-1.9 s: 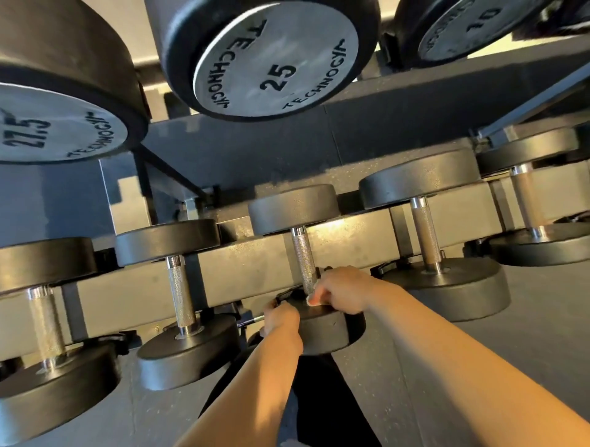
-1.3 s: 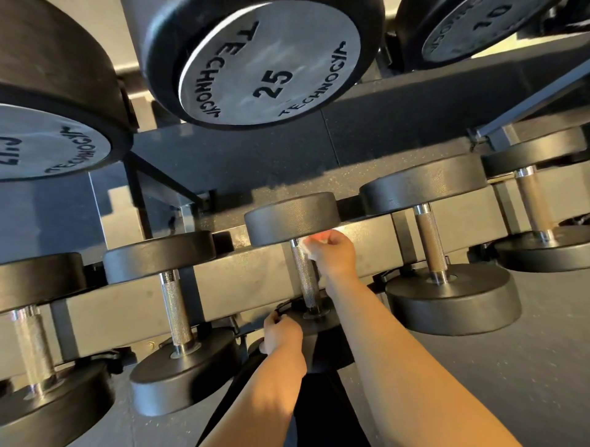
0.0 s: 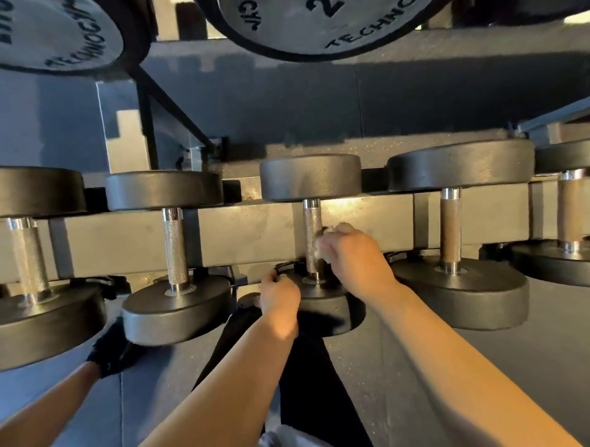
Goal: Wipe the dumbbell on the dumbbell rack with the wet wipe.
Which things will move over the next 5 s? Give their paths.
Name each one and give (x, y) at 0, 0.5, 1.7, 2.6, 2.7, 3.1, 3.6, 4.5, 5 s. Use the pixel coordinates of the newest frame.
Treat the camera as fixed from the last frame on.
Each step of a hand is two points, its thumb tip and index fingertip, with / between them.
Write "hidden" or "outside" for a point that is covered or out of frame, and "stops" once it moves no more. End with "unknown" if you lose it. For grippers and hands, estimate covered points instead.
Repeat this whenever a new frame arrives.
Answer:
crumpled white wet wipe: (318, 245) (304, 241) (336, 215) (324, 217) (326, 238) (311, 222) (301, 278) (159, 230) (155, 221)
right hand: (323, 249)/(322, 245) (308, 249)/(301, 241) (335, 207)/(334, 199) (322, 215)/(314, 214) (326, 236)/(316, 234) (322, 222)/(315, 219) (304, 274)/(298, 277) (168, 234)/(155, 226) (167, 226)/(154, 219)

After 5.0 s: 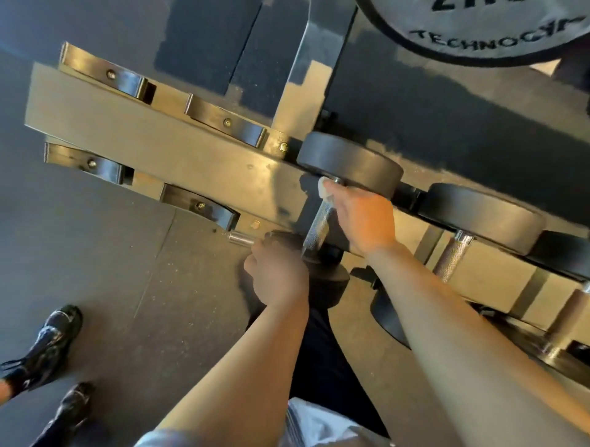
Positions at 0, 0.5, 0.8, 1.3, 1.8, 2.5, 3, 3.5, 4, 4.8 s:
crumpled white wet wipe: (324, 188) (308, 243) (346, 192) (315, 251) (338, 213) (347, 196) (322, 236) (317, 225) (332, 184) (309, 237)
right hand: (335, 199)/(323, 186) (304, 252)/(291, 249) (346, 199)/(344, 196) (324, 254)/(321, 261) (338, 209)/(328, 208) (343, 198)/(349, 198) (328, 226)/(325, 233) (308, 233)/(306, 241) (336, 213)/(328, 199) (306, 242)/(297, 246)

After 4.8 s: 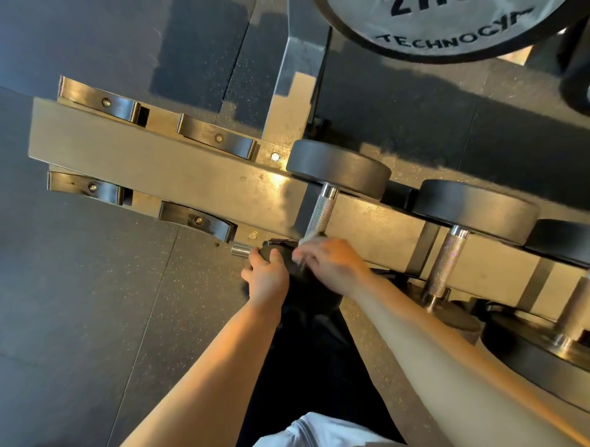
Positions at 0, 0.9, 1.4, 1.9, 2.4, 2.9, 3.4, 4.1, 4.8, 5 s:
crumpled white wet wipe: (305, 242) (335, 202) (333, 199) (315, 208) (314, 264) (302, 262) (304, 263) (390, 199) hidden hidden
left hand: (270, 249)/(251, 247) (271, 248)/(253, 245) (266, 251)/(251, 245) (269, 252)/(252, 246) (272, 251)/(253, 246) (268, 254)/(253, 246) (272, 250)/(253, 246) (325, 211)/(329, 172) unknown
right hand: (302, 248)/(293, 252) (326, 204)/(331, 200) (330, 197)/(322, 195) (324, 210)/(319, 206) (321, 264)/(313, 266) (308, 259)/(300, 267) (314, 261)/(304, 267) (397, 203)/(385, 202) unknown

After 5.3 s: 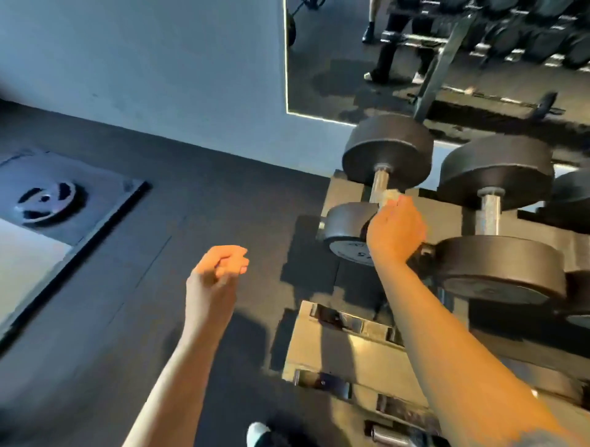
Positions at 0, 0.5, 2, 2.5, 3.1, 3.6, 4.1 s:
crumpled white wet wipe: (390, 197) (383, 196) (388, 179) hidden hidden (367, 185) (372, 171)
left hand: (241, 261)/(249, 258) (274, 174)/(280, 172) (387, 131)/(407, 134) (397, 140)/(410, 132) (405, 145)/(415, 137) (406, 146)/(415, 137) (406, 140)/(416, 137)
right hand: (394, 203)/(393, 207) (390, 190)/(391, 200) (393, 172)/(397, 176) (378, 168)/(381, 170) (388, 171)/(387, 174) (370, 182)/(379, 179) (369, 176)/(377, 170)

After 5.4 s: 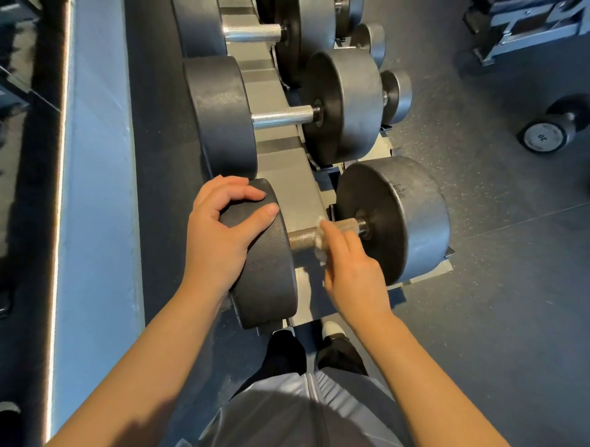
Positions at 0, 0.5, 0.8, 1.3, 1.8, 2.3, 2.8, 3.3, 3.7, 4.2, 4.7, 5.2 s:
crumpled white wet wipe: (321, 241) (361, 222) (361, 222) (361, 222) (362, 223) (349, 241) (350, 243) (305, 231) (292, 182) (293, 152) (293, 128) (294, 107)
left hand: (272, 205)/(266, 194) (272, 205)/(266, 195) (272, 203)/(266, 192) (271, 205)/(265, 193) (271, 205)/(265, 194) (269, 205)/(264, 193) (269, 206)/(262, 195) (264, 206)/(263, 197) (174, 158)/(172, 151) (112, 89)/(114, 82) (237, 55)/(248, 47) (266, 61)/(268, 76)
right hand: (327, 272)/(324, 230) (374, 270)/(376, 255) (386, 255)/(382, 257) (349, 226)/(343, 212) (348, 263)/(355, 249) (352, 238)/(348, 233) (349, 247)/(349, 234) (293, 250)/(282, 222) (294, 185)/(288, 171) (260, 121)/(249, 120) (253, 111)/(243, 98) (294, 114)/(297, 107)

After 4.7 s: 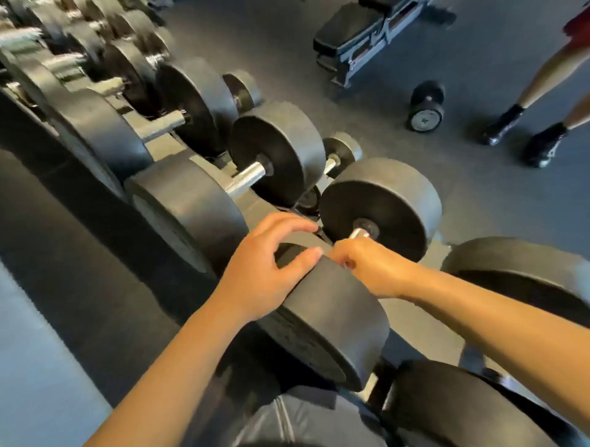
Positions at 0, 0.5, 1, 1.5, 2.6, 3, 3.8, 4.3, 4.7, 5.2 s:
crumpled white wet wipe: (381, 268) (350, 241) (355, 219) (349, 226) (374, 234) (373, 234) (372, 234) (331, 276) (330, 272) (329, 267)
left hand: (324, 248)/(322, 229) (320, 222)/(328, 234) (309, 219)/(322, 217) (302, 219)/(310, 219) (312, 227)/(317, 223) (310, 226)/(320, 220) (305, 223)/(314, 220) (300, 222)/(307, 209) (300, 220)/(309, 211) (294, 220)/(303, 208)
right hand: (332, 278)/(339, 281) (357, 249)/(353, 239) (362, 238)/(353, 218) (360, 261)/(354, 242) (373, 252)/(376, 241) (344, 225)/(343, 223) (372, 238)/(372, 234) (343, 286)/(323, 281) (305, 263)/(304, 270) (334, 275)/(326, 278)

